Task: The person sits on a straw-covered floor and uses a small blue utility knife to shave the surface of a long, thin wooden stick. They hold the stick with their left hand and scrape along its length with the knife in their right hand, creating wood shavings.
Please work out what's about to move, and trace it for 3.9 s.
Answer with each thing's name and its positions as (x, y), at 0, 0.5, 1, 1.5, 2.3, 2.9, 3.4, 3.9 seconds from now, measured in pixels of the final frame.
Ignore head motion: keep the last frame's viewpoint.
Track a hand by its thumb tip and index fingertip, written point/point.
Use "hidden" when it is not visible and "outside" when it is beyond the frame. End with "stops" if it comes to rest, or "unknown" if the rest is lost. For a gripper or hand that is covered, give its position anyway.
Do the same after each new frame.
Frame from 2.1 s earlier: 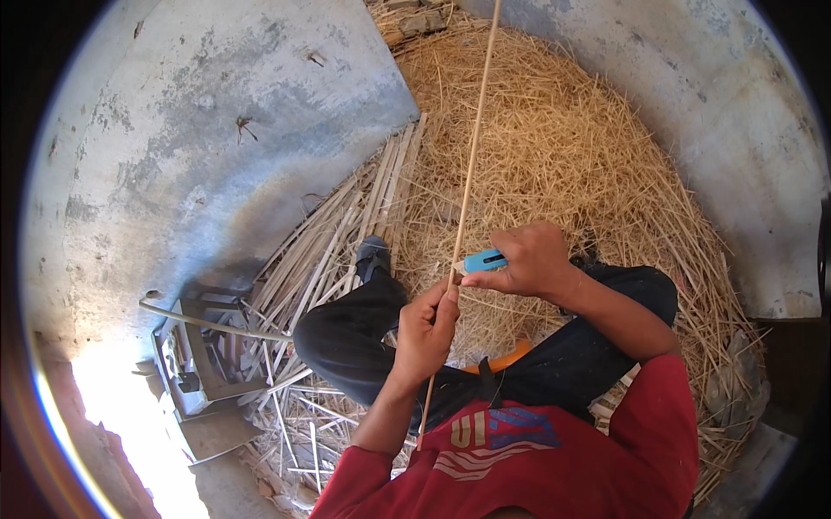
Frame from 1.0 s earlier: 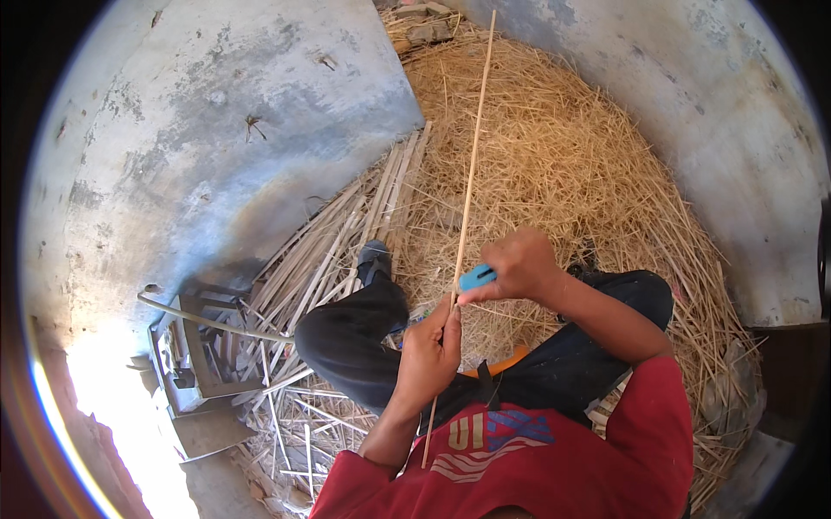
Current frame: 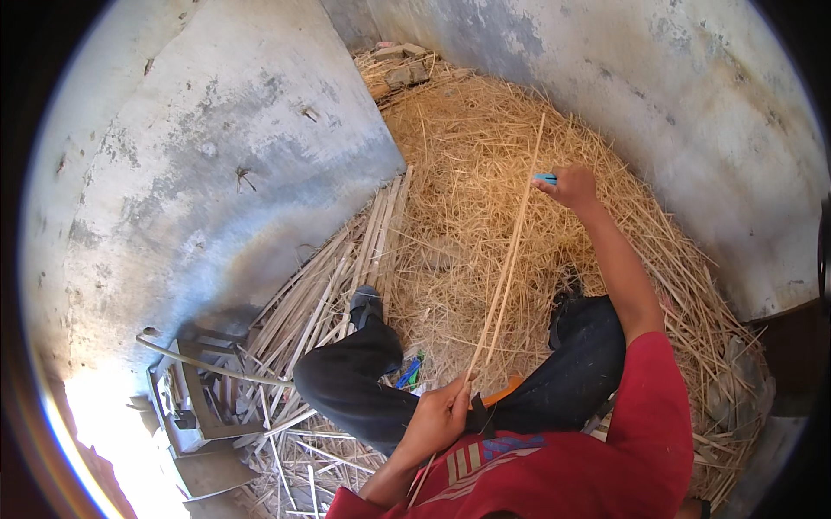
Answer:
long thin wooden stick: (493, 306) (474, 303) (459, 301) (500, 319) (424, 300) (481, 257) (455, 256) (447, 255)
small blue utility knife: (547, 179) (531, 214) (500, 207) (605, 161) (571, 178) (519, 199) (473, 269) (464, 290)
left hand: (468, 388)/(472, 371) (448, 379)/(457, 368) (443, 372)/(456, 363) (443, 394)/(463, 395) (420, 351)/(436, 342) (456, 357)/(470, 343) (446, 353)/(450, 334) (444, 352)/(446, 334)
right hand: (531, 179)/(561, 186) (520, 174)/(532, 211) (483, 207)/(489, 183) (598, 130)/(595, 143) (560, 190)/(577, 194) (492, 190)/(504, 211) (456, 296)/(494, 278) (453, 317)/(492, 284)

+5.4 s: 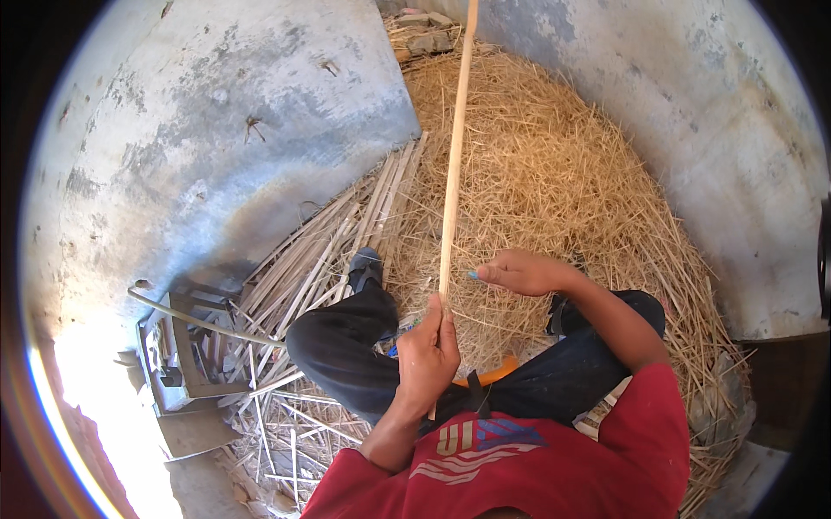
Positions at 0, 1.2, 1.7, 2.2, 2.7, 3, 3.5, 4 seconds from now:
long thin wooden stick: (451, 211) (497, 207) (458, 240) (460, 261) (475, 272) (455, 250) (454, 260) (452, 263)
small blue utility knife: (478, 275) (524, 193) (486, 253) (479, 286) (530, 186) (534, 197) (479, 279) (482, 265)
left hand: (450, 317)/(438, 295) (461, 328)/(450, 300) (456, 301)/(461, 285) (457, 316)/(464, 298) (465, 337)/(475, 328) (444, 328)/(461, 314) (437, 321)/(462, 313) (441, 334)/(459, 322)
right hand: (482, 271)/(507, 286) (498, 188)/(488, 202) (469, 269)/(499, 257) (465, 296)/(504, 277) (508, 200)/(533, 209) (512, 203)/(537, 216) (462, 292)/(508, 266) (465, 277)/(504, 255)

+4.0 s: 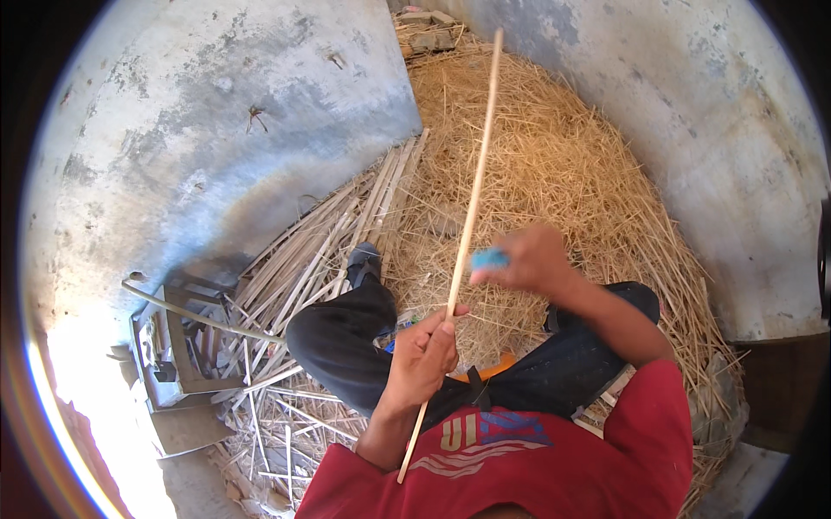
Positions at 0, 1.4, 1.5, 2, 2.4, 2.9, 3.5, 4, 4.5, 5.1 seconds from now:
long thin wooden stick: (462, 257) (454, 256) (459, 263) (453, 256) (448, 263) (452, 282) (441, 265) (440, 267) (426, 254) (482, 287)
small blue utility knife: (490, 259) (484, 240) (492, 230) (473, 281) (471, 271) (489, 219) (459, 302) (461, 293) (454, 258) (569, 134)
left hand: (451, 328)/(467, 316) (449, 347)/(458, 327) (449, 354)/(458, 336) (441, 343)/(454, 326) (437, 343)/(448, 329) (433, 346)/(450, 339) (438, 341)/(448, 328) (435, 343)/(442, 329) (422, 338)/(424, 323) (437, 393)/(442, 368)
right hand: (474, 271)/(511, 251) (462, 268)/(500, 247) (471, 250)/(506, 238) (456, 304)/(493, 271) (452, 289)/(483, 263) (461, 257)/(498, 246) (448, 308)/(484, 281) (447, 307)/(486, 281) (439, 277)/(480, 249) (544, 131)/(566, 157)

